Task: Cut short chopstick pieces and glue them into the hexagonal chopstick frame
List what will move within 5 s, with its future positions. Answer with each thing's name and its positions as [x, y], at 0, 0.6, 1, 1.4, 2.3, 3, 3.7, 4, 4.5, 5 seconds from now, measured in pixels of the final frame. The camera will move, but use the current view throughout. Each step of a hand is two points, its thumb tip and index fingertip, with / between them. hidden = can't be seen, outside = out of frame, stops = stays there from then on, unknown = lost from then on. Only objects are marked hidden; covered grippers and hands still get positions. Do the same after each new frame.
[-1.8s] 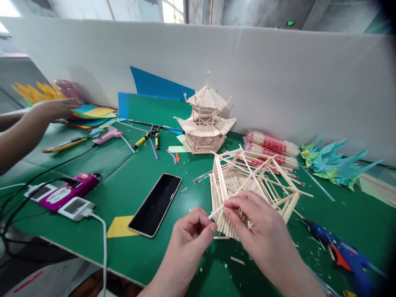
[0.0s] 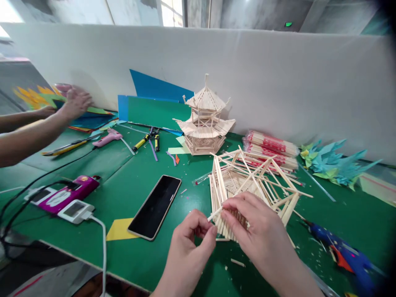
left hand: [214, 225]/[211, 237] [217, 225]/[215, 237] [220, 227]/[217, 240] [218, 228]/[215, 241] [219, 228]/[212, 234] [222, 209]/[217, 224] [207, 209]/[208, 226] [199, 240]/[199, 246] [218, 239]/[220, 238] [210, 234]/[211, 248]
right hand: [227, 211]/[221, 210] [269, 213]/[264, 207] [259, 215]/[252, 209] [230, 211]/[222, 211] [234, 203]/[225, 197] [241, 204]/[231, 199] [327, 222]/[335, 222] [348, 252]/[348, 258] [330, 270]/[328, 262] [325, 268]/[325, 262]

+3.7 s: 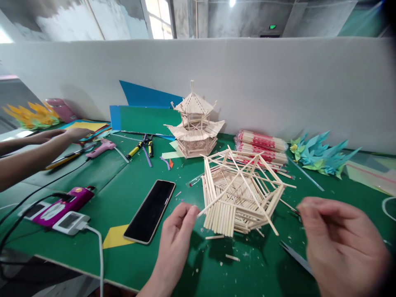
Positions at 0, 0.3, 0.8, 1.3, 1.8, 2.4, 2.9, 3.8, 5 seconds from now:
short chopstick piece: [233, 257] [233, 257] [233, 257] [233, 257] [233, 257] [233, 257] [233, 257] [233, 257] [253, 293]
left hand: [195, 208]/[197, 224] [189, 238]/[190, 244] [206, 235]/[209, 234] [201, 232]/[201, 244] [181, 234]/[174, 256] [209, 207]/[209, 219] [212, 206]/[210, 221] [189, 229]/[188, 247] [256, 291]/outside
right hand: [299, 208]/[306, 208] [329, 236]/[331, 243] [316, 255]/[316, 249] [311, 254]/[313, 249] [319, 250]/[317, 239] [317, 247]/[321, 234] [311, 242]/[316, 231] outside/[271, 279] unknown

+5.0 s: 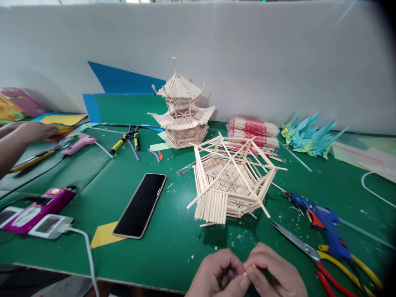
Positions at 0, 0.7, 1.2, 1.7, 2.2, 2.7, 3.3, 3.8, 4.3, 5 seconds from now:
short chopstick piece: [246, 274] [266, 260] [284, 248] [248, 238] [229, 243] [226, 240] [231, 250] [230, 252] [187, 212] [185, 226]

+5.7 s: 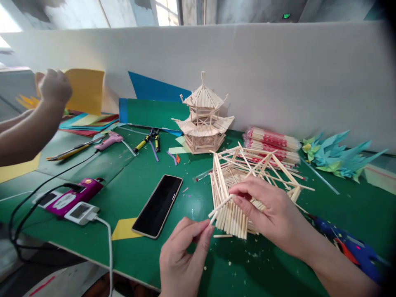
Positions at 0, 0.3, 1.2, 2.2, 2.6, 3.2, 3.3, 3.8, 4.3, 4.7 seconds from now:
left hand: [211, 231]/[215, 227] [213, 227]/[217, 225] [214, 227]/[213, 234] [211, 219]/[214, 232] [215, 221]/[215, 228] [217, 224]/[215, 235] [217, 223]/[214, 235] stops
right hand: [237, 199]/[229, 197] [239, 198]/[229, 198] [226, 207]/[218, 210] [223, 209]/[215, 211] [222, 208]/[216, 210] [224, 207]/[218, 212] [227, 206]/[218, 206] [243, 201]/[231, 197] [253, 201]/[240, 200] [251, 204]/[239, 203]

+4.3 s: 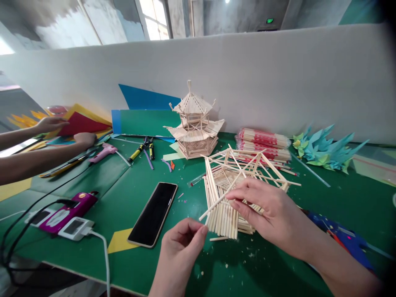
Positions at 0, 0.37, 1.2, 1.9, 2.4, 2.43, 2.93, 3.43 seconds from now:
right hand: [236, 203]/[225, 203] [235, 205]/[224, 205] [212, 214]/[204, 213] [209, 213]/[203, 217] [210, 212]/[204, 216] [210, 212]/[204, 216] [210, 212]/[204, 216] [217, 204]/[210, 208]

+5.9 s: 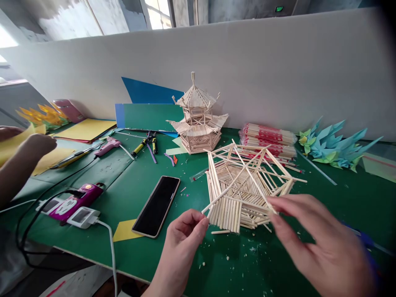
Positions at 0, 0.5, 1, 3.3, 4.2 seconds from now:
short chopstick piece: [209, 214] [208, 215] [207, 215] [268, 284] [269, 261]
left hand: [208, 216]/[207, 229] [209, 217]/[205, 231] [208, 216]/[206, 231] [262, 286]/[266, 282] [278, 269]/[278, 273]
right hand: [263, 217]/[254, 204] [223, 207]/[210, 203] [224, 210]/[207, 209] [274, 288]/[270, 288] outside/[370, 289]

